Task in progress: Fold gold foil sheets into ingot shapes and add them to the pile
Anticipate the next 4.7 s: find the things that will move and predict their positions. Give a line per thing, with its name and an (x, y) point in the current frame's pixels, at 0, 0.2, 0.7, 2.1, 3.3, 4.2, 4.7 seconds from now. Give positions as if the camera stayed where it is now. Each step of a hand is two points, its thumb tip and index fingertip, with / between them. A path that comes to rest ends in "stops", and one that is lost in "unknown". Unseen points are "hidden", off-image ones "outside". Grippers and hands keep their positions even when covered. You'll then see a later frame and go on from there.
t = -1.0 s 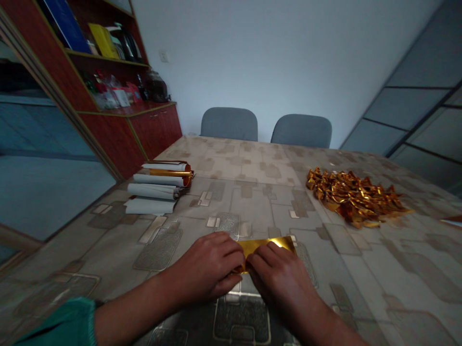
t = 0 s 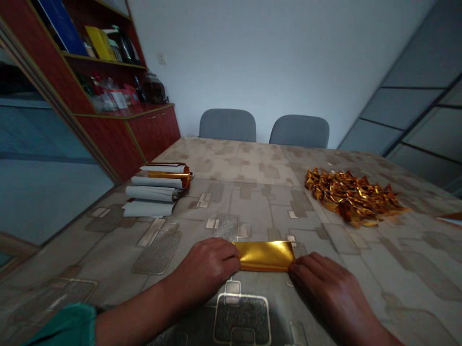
right hand: (295, 271)/(291, 281) (315, 269)/(313, 280) (254, 275)/(254, 283) (262, 263)/(257, 269) (265, 266)/(258, 256) (260, 265)/(252, 247) (261, 263)/(253, 246)

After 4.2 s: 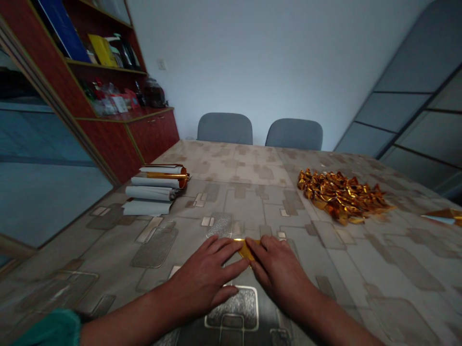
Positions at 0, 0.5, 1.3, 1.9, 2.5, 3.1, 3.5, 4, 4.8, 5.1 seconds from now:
gold foil sheet: (247, 251) (246, 252) (247, 250) (250, 248) (249, 253) (254, 258) (255, 260) (245, 254) (245, 249) (243, 252)
left hand: (238, 292)/(252, 264) (237, 312)/(253, 266) (227, 272)/(235, 240) (234, 278)/(249, 258) (236, 291)/(254, 268) (238, 271)/(245, 260) (248, 286)/(247, 257) (235, 248)/(241, 252) (235, 259)/(231, 256) (232, 265)/(227, 268)
right hand: (252, 261)/(245, 244) (254, 259)/(246, 243) (260, 268)/(244, 261) (257, 265)/(247, 264) (256, 259)/(250, 252) (268, 257)/(267, 252) (254, 248)/(255, 252) (264, 266)/(244, 242) (248, 260)/(243, 268) (246, 263)/(247, 272)

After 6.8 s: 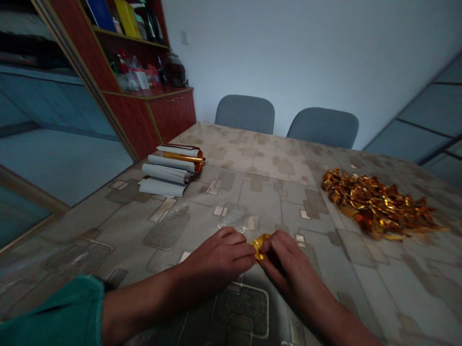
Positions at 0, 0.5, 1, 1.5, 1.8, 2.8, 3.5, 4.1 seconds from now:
left hand: (250, 263)/(256, 263) (243, 267)/(264, 264) (233, 260)/(251, 258) (212, 247)/(237, 242) (229, 263)/(249, 254) (244, 289)/(263, 265) (249, 263)/(256, 259) (248, 251)/(255, 243)
right hand: (264, 256)/(264, 260) (269, 257)/(267, 264) (268, 268)/(255, 266) (261, 282)/(250, 268) (260, 282)/(249, 270) (272, 254)/(262, 247) (276, 256)/(274, 248) (275, 258)/(266, 241)

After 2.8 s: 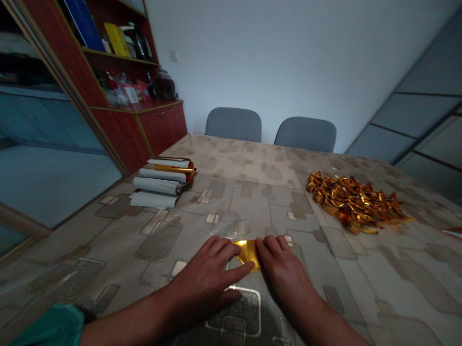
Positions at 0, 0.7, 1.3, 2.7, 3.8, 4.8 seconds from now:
gold foil sheet: (248, 254) (253, 257) (253, 258) (255, 264) (257, 256) (255, 255)
left hand: (238, 293)/(255, 268) (241, 267)/(248, 262) (240, 255)/(247, 247) (246, 277)/(249, 271) (242, 268)/(250, 265) (243, 273)/(257, 267)
right hand: (264, 256)/(254, 250) (267, 258)/(265, 250) (267, 260)/(257, 245) (262, 274)/(258, 276) (263, 252)/(262, 255) (262, 251)/(263, 253)

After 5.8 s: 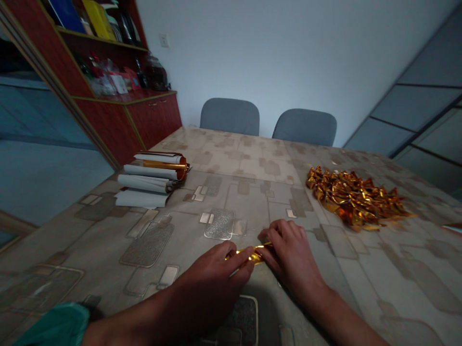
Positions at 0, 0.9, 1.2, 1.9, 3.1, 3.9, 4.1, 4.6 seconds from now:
gold foil sheet: (255, 255) (256, 252) (254, 251) (256, 251) (252, 250) (254, 252) (255, 252) (253, 239)
left hand: (236, 281)/(255, 270) (249, 289)/(257, 258) (248, 290)/(258, 256) (246, 301)/(258, 260) (243, 253)/(246, 251) (253, 255)/(247, 263) (251, 252)/(248, 262) (244, 236)/(240, 246)
right hand: (258, 248)/(261, 244) (264, 266)/(257, 259) (261, 270)/(256, 254) (260, 287)/(253, 261) (263, 260)/(255, 266) (251, 254)/(254, 262) (255, 251)/(253, 264) (298, 220)/(280, 233)

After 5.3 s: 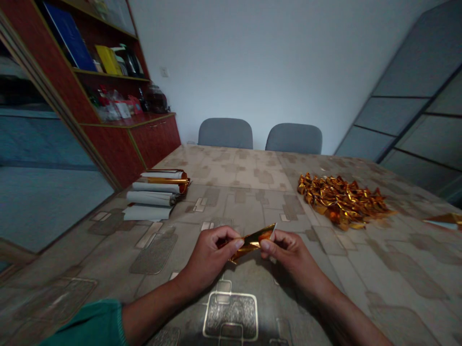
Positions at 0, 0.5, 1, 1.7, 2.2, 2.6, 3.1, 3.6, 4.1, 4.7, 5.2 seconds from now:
gold foil sheet: (250, 242) (252, 256) (254, 244) (257, 243) (251, 245) (244, 240) (243, 244) (245, 245) (246, 248) (244, 245) (243, 246)
left hand: (243, 240)/(241, 250) (249, 245)/(249, 253) (252, 248)/(248, 250) (249, 242)/(249, 247) (249, 243)/(249, 244) (249, 243)/(242, 241) (250, 244)/(244, 236) (255, 257)/(249, 249) (252, 262)/(255, 253) (256, 257)/(253, 253) (255, 257)/(251, 253)
right hand: (261, 241)/(266, 257) (257, 247)/(258, 256) (260, 239)/(259, 246) (264, 238)/(265, 246) (259, 255)/(248, 248) (263, 253)/(247, 246) (254, 269)/(240, 260) (253, 251)/(258, 262) (250, 258)/(257, 272) (254, 256)/(257, 266) (252, 256)/(255, 265)

